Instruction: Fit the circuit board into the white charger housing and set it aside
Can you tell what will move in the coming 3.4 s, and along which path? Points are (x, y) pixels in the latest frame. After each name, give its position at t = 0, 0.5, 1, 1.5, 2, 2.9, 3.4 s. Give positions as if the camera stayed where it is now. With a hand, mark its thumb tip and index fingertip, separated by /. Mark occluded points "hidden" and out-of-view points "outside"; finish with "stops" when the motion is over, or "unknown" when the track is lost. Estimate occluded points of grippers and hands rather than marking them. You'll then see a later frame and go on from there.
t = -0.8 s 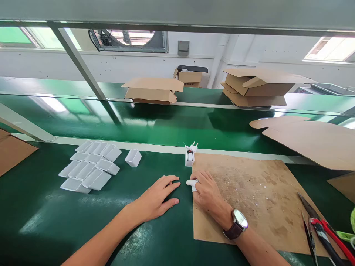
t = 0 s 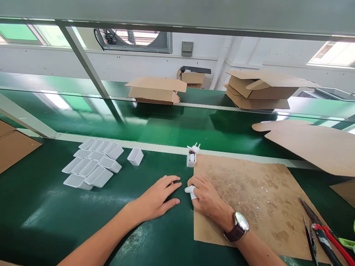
left hand: (176, 199)/(182, 184) (176, 199)/(182, 185) (176, 199)/(183, 185) (176, 199)/(184, 185) (176, 199)/(184, 185) (176, 198)/(183, 187) (140, 160)/(136, 145)
right hand: (198, 193)/(191, 198) (200, 184)/(191, 187) (201, 185)/(191, 186) (200, 186)/(188, 187) (197, 180)/(189, 176) (193, 189)/(179, 182) (190, 190)/(182, 183)

